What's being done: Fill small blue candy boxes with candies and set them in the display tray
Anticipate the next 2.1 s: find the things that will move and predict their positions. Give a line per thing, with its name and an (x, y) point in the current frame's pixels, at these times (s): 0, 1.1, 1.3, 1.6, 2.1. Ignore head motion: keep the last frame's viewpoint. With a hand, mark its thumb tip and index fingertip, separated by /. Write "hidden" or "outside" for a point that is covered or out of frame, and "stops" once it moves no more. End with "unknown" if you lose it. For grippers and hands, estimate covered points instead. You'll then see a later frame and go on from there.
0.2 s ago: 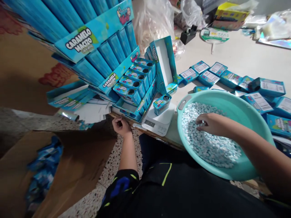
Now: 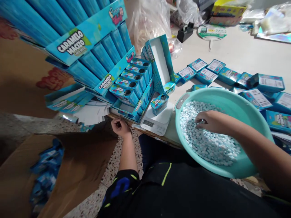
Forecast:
right hand: (198, 124)/(197, 126) (179, 99)/(175, 100) (167, 99)/(161, 94) (199, 114)/(192, 111) (204, 129)/(200, 121)

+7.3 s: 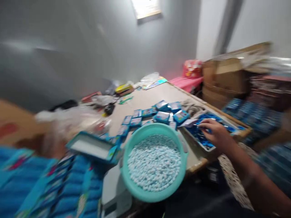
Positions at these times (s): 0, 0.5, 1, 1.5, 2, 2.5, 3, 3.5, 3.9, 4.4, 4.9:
small round blue cap: hidden (127, 182) (133, 173) (101, 190) hidden hidden hidden hidden hidden hidden hidden
small round blue cap: hidden (129, 181) (135, 173) (136, 172) (137, 174) (138, 177) (140, 183) (142, 180) (125, 183) hidden hidden
right hand: (198, 129)/(193, 129) (128, 178)/(124, 186) (134, 168)/(131, 173) (136, 165)/(134, 174) (138, 168)/(137, 176) (139, 170)/(138, 178) (141, 176)/(141, 186) (142, 177)/(141, 183) (139, 176)/(143, 179) (139, 176)/(142, 180) (140, 178)/(143, 183)

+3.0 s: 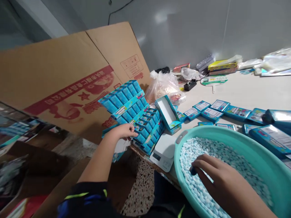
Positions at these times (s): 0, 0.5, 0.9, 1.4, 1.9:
small round blue cap: (193, 171) (193, 168) (179, 154) hidden hidden
left hand: (140, 137)/(132, 133) (165, 157)/(163, 152) (174, 154)/(180, 150) (141, 130)/(140, 129) (144, 133)/(139, 130)
right hand: (198, 168)/(191, 172) (195, 166)/(190, 168) (193, 163)/(193, 167) (195, 165)/(194, 168) (195, 167)/(194, 172)

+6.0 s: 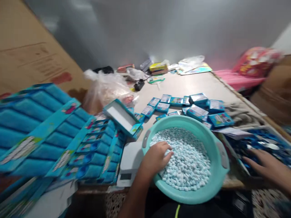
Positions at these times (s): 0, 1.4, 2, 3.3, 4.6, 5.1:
small round blue cap: hidden (196, 148) hidden (99, 137) hidden hidden
small round blue cap: hidden (201, 147) (172, 169) (176, 165) (103, 128) hidden
left hand: (173, 154)/(173, 153) (190, 168)/(188, 150) (156, 172)/(166, 162) (105, 143)/(97, 138) (105, 131)/(106, 130) unknown

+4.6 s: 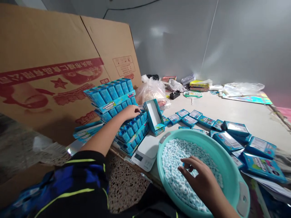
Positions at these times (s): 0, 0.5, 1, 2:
right hand: (179, 165)/(179, 163) (178, 167)/(180, 168) (179, 172)/(185, 177) (185, 167)/(187, 175)

